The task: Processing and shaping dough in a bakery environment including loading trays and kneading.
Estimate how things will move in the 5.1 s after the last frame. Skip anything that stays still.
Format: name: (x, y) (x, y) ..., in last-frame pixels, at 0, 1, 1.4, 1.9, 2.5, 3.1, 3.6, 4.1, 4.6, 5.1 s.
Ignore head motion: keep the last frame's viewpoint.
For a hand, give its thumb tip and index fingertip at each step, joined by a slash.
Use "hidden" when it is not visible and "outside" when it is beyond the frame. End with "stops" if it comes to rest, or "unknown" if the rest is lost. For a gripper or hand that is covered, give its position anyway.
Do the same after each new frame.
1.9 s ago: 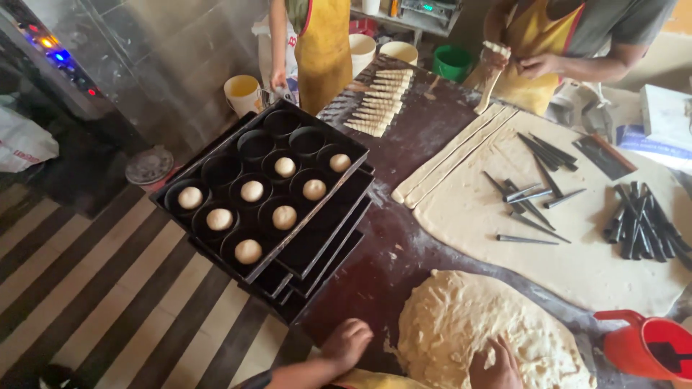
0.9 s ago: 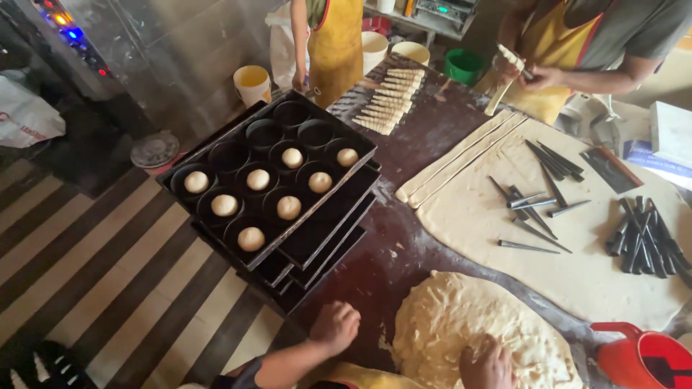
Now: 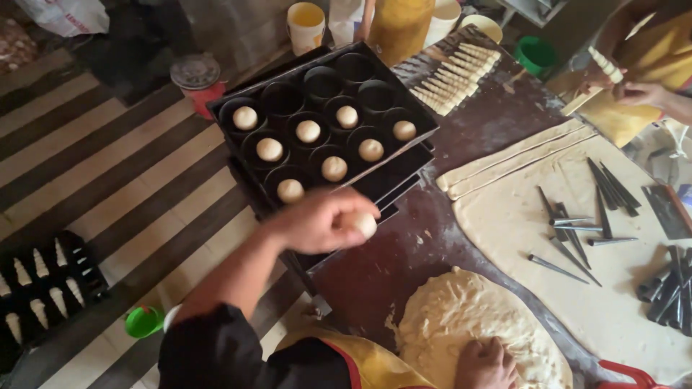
large mass of dough: (479, 337) (479, 337) (479, 337) (490, 343) (506, 383) (505, 376) (492, 373) (492, 373) (492, 373) (494, 388)
small dough ball: (362, 225) (295, 127) (277, 101) stops
left hand: (362, 239)/(374, 217) (290, 78)/(291, 74) (341, 296)/(352, 291) (442, 368)/(466, 352) (395, 365)/(438, 351) (428, 331)/(451, 326) (367, 324)/(372, 312) (364, 315)/(367, 320) (369, 306)/(370, 309) (440, 319)/(435, 330)

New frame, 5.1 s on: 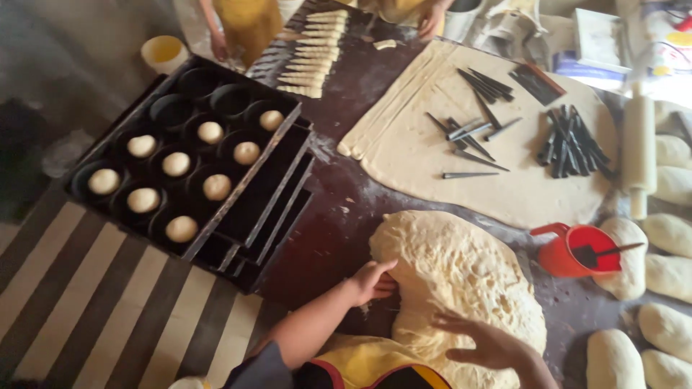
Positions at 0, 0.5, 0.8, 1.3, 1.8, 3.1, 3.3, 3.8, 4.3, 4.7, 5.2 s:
large mass of dough: (460, 297) (456, 306) (450, 285) (452, 279) (487, 282) (435, 292) (439, 293) (433, 271) (448, 282) (452, 291) (448, 293)
left hand: (395, 263)/(397, 274) (374, 234)/(365, 235) (376, 208)/(378, 202) (421, 222)/(431, 241) (435, 215)/(447, 230) (377, 263)/(366, 270) (386, 265)/(399, 282) (349, 251)/(343, 235) (414, 264)/(413, 243) (495, 292)/(501, 258) (415, 309)/(424, 277)
right hand: (449, 347)/(436, 319) outside (533, 374)/(532, 356) (516, 312)/(494, 295) (539, 291)/(517, 268) (400, 362)/(393, 356) (394, 346)/(388, 339) (456, 298)/(473, 282) (519, 367)/(536, 356) (509, 373)/(525, 364) (501, 373)/(520, 371)

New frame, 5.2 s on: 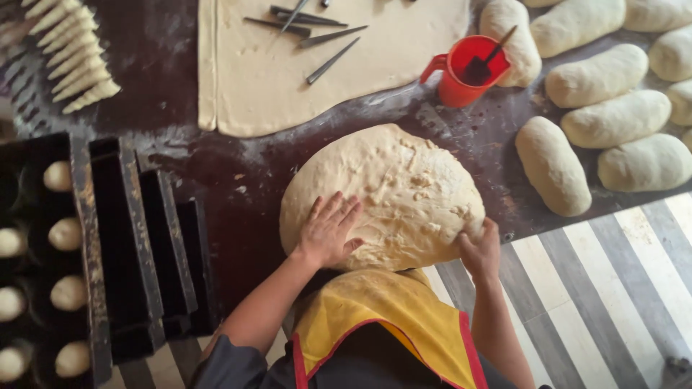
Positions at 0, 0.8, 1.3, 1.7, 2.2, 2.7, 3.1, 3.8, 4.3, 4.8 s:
large mass of dough: (383, 199) (359, 226) (359, 226) (348, 220) (325, 232) stops
left hand: (361, 236)/(354, 200) (244, 259)/(259, 279) (280, 289)/(263, 271) (316, 264)/(310, 236) (287, 277)/(259, 220) (266, 297)/(247, 267) (279, 302)/(246, 253) (276, 298)/(275, 292) (246, 246)/(244, 253) (243, 234)/(241, 233)
right hand: (462, 233)/(477, 218) (279, 286)/(269, 258) (290, 251)/(287, 246) (310, 250)/(308, 239) (299, 312)/(265, 278) (309, 234)/(311, 214) (305, 245)/(303, 229) (375, 177)/(375, 172) (336, 264)/(324, 235) (332, 247)/(331, 236)

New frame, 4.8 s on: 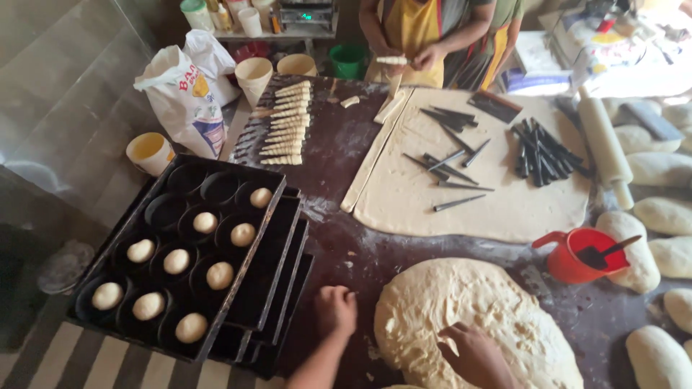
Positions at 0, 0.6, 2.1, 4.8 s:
large mass of dough: (474, 330) (474, 330) (474, 312) (439, 341)
left hand: (350, 300)/(348, 299) (362, 339)/(364, 337) (495, 327)/(487, 287) (332, 298)/(332, 291)
right hand: (441, 342)/(440, 333) (452, 347)/(448, 332) (522, 332)/(545, 322) (522, 368)/(514, 348)

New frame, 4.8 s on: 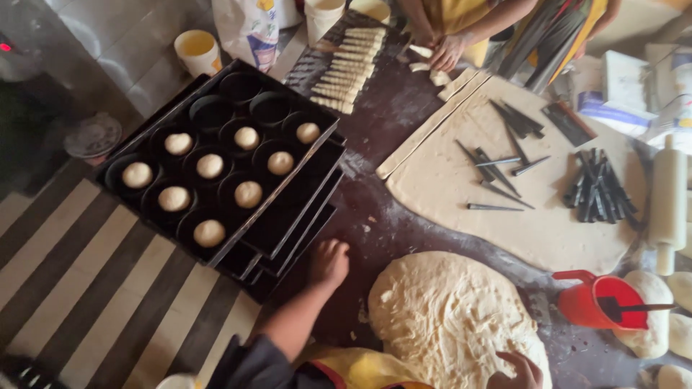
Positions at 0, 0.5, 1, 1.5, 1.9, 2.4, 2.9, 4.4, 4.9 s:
left hand: (344, 254)/(346, 247) (352, 249)/(353, 240) (358, 258)/(357, 250) (383, 286)/(386, 276) (398, 299)/(413, 293) (400, 303)/(401, 304) (333, 279)/(331, 262) (359, 286)/(363, 280) (433, 294)/(427, 282)
right hand: (505, 374)/(504, 355) (482, 352)/(479, 335) (448, 334)/(452, 329) (415, 316)/(417, 296) (393, 321)/(394, 301) (405, 320)/(405, 318) (428, 328)/(431, 306) (421, 289)/(434, 273) unknown

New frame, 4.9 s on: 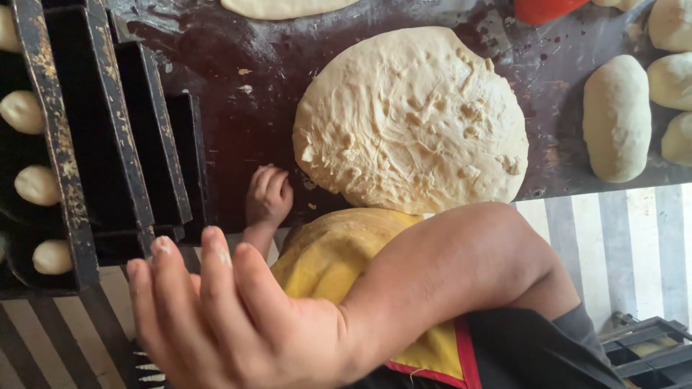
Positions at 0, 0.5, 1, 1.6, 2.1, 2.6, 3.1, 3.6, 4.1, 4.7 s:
left hand: (219, 248)/(201, 232) (287, 164)/(287, 156) (299, 191)/(288, 190) (298, 193)/(289, 197) (301, 196)/(294, 199) (284, 191)/(284, 184) (259, 170)/(256, 166) (269, 176)/(265, 172) (287, 195)/(284, 190) outside

